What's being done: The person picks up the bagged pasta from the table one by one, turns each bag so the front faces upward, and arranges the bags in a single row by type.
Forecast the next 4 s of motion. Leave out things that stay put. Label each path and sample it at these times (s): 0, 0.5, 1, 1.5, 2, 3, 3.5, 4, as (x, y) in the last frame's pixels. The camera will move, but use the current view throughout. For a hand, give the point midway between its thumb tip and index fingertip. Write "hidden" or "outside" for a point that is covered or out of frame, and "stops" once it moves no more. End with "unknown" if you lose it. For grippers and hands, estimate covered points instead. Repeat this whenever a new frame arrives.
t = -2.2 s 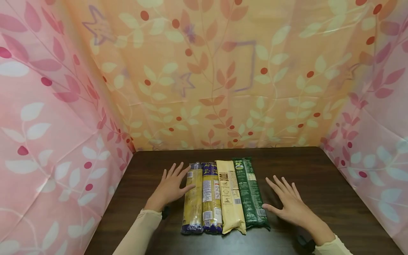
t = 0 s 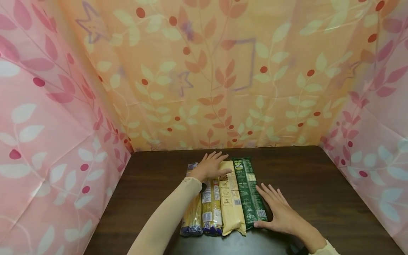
green pasta bag with red label: (249, 193) (249, 193) (249, 193) (249, 193) (249, 193) (251, 192) (249, 189) (245, 185)
left hand: (230, 163) (232, 161) (235, 163) (239, 164) (241, 166) (242, 165) (239, 159) (231, 155)

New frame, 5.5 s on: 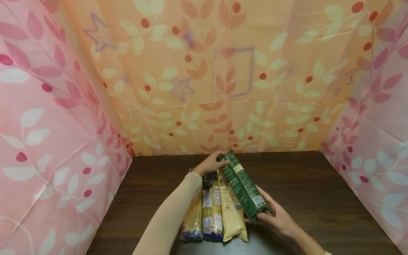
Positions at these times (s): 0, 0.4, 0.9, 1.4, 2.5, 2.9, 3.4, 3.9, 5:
green pasta bag with red label: (242, 185) (244, 182) (244, 183) (243, 184) (242, 186) (244, 187) (248, 188) (250, 189) (258, 187)
left hand: (228, 158) (227, 156) (227, 155) (228, 156) (227, 158) (230, 160) (233, 161) (236, 162) (249, 162)
right hand: (256, 200) (257, 201) (257, 200) (257, 201) (259, 205) (259, 209) (260, 207) (262, 210) (267, 206)

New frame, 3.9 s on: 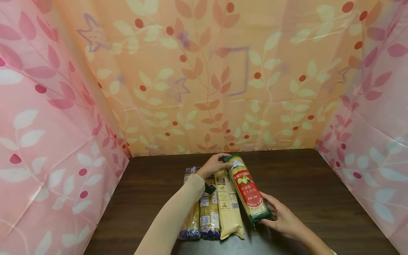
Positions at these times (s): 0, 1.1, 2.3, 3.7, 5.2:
green pasta bag with red label: (246, 187) (254, 185) (259, 184) stops
left hand: (232, 160) (245, 161) (248, 162) (233, 164) (228, 172)
right hand: (258, 208) (263, 204) (268, 202) (264, 205) (233, 224)

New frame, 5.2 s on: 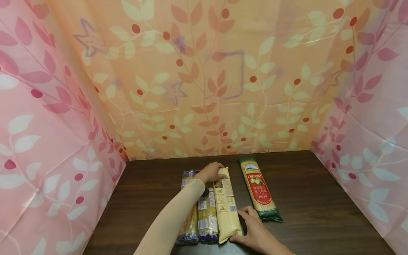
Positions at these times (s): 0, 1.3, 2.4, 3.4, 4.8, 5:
cream yellow pasta bag: (226, 203) (228, 200) (229, 195) (231, 191) stops
left hand: (226, 174) (225, 168) (224, 164) (223, 160) (220, 158) (220, 159)
right hand: (231, 227) (235, 219) (238, 209) (237, 209) (239, 212) (242, 213)

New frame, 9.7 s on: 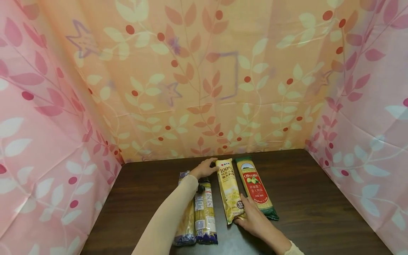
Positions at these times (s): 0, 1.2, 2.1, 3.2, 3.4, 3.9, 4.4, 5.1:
clear spaghetti bag with blue ends and white labels: (204, 207) (204, 207) (204, 207) (203, 205) (203, 204) (203, 199) (205, 193) (210, 188)
left hand: (218, 164) (206, 175) (205, 177) (205, 176) (204, 176) (203, 169) (202, 162) (200, 158)
right hand: (237, 209) (217, 224) (207, 235) (206, 233) (205, 232) (206, 224) (209, 214) (217, 206)

